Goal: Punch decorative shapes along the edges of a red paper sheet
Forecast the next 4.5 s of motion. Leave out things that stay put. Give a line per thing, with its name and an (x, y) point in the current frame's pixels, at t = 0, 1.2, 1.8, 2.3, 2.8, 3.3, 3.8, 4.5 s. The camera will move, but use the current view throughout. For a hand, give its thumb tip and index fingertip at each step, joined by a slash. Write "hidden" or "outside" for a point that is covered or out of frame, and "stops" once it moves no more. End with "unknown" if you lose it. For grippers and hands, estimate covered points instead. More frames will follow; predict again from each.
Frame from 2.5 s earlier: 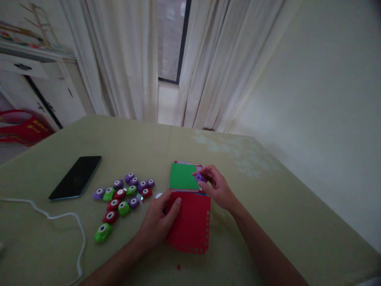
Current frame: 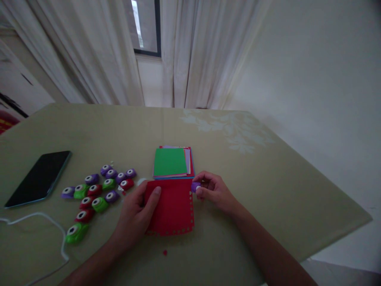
purple craft punch: (195, 188) (191, 190) (191, 190) (190, 195) stops
left hand: (160, 187)/(159, 194) (164, 186)/(165, 186) (166, 185)/(166, 188) (168, 188)/(168, 184) (169, 202)/(175, 185) (177, 223)/(184, 200) stops
right hand: (194, 191)/(194, 184) (190, 188)/(191, 186) (190, 188)/(192, 186) (186, 195)/(192, 191) (192, 196)/(195, 189) (192, 198)/(192, 193) stops

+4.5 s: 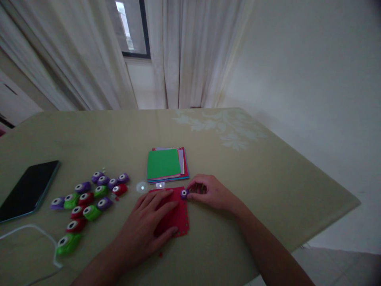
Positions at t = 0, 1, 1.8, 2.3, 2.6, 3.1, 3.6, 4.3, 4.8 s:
left hand: (173, 224)/(179, 202) (172, 224)/(178, 203) (173, 224)/(179, 203) (172, 216)/(181, 196) (176, 210)/(185, 191) (174, 216)/(179, 195) stops
right hand: (186, 197)/(186, 193) (186, 197)/(186, 192) (185, 197)/(186, 192) (188, 191)/(186, 190) (187, 187)/(187, 185) (183, 191)/(190, 194) (182, 194)/(191, 196) (182, 196)/(192, 195) (183, 196)/(191, 198)

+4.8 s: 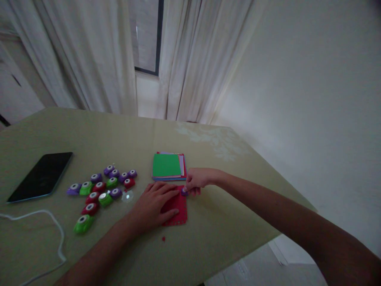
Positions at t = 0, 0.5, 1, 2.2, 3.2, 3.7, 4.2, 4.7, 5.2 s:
purple craft punch: (185, 191) (185, 192) (184, 192) (185, 189) (189, 183) (189, 182) (189, 184) hidden hidden
left hand: (177, 209)/(182, 192) (176, 209)/(181, 192) (176, 209)/(181, 192) (175, 209)/(180, 191) (171, 211)/(170, 187) (170, 209)/(171, 190) (173, 206)/(174, 198) (175, 198)/(172, 184) (170, 191)/(164, 186)
right hand: (183, 193)/(190, 194) (183, 193)/(190, 194) (183, 194)/(191, 193) (188, 194)/(189, 183) (190, 186)/(190, 183) (190, 186)/(190, 183) (189, 189)/(189, 183) (185, 182)/(183, 185) (182, 186)/(183, 186)

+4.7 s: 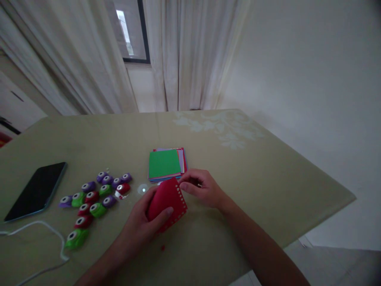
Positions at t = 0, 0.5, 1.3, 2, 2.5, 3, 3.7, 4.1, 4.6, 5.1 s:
red paper sheet: (167, 204) (167, 208) (190, 157) (192, 156) (191, 158) (189, 159) (192, 157) stops
left hand: (171, 204)/(168, 186) (163, 197)/(158, 190) outside/(199, 265) (162, 238)/(162, 240) unknown
right hand: (179, 186)/(179, 187) (177, 190)/(180, 189) (205, 155)/(206, 157) (206, 154)/(206, 156) (205, 155)/(206, 157) (203, 156)/(203, 157) (206, 154)/(206, 155) stops

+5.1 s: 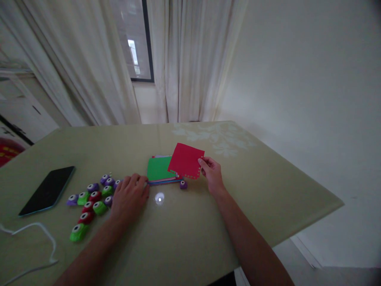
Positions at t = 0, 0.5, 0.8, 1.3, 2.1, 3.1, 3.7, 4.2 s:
red paper sheet: (186, 161) (168, 181) (166, 178) (170, 179) (173, 178) (180, 169) (172, 196) (160, 216)
purple craft punch: (127, 180) (127, 180) (127, 180) (127, 180) hidden (132, 181) (132, 180) (154, 186)
left hand: (149, 185)/(150, 184) (164, 185)/(164, 184) (156, 182)/(156, 181) (157, 185)/(157, 190) (141, 179)/(142, 180) (130, 182)/(133, 180) (131, 181)/(133, 180) (156, 189)/(152, 187)
right hand: (198, 158)/(199, 162) (181, 176)/(183, 177) (180, 178)/(183, 183) (181, 182)/(185, 186) (185, 183)/(188, 187) (184, 173)/(187, 176) (177, 186)/(178, 182) (160, 198)/(158, 180)

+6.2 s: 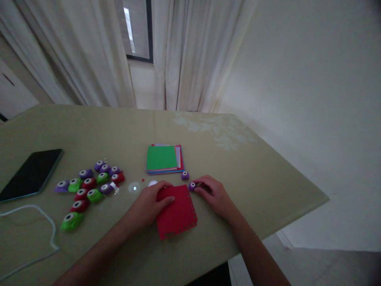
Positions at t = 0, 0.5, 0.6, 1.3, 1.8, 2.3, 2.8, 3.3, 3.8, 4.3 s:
left hand: (174, 195)/(174, 189) (174, 195)/(174, 189) (173, 194)/(174, 188) (173, 194)/(173, 188) (174, 194)/(174, 190) (177, 194)/(178, 183) (183, 230)/(190, 199) stops

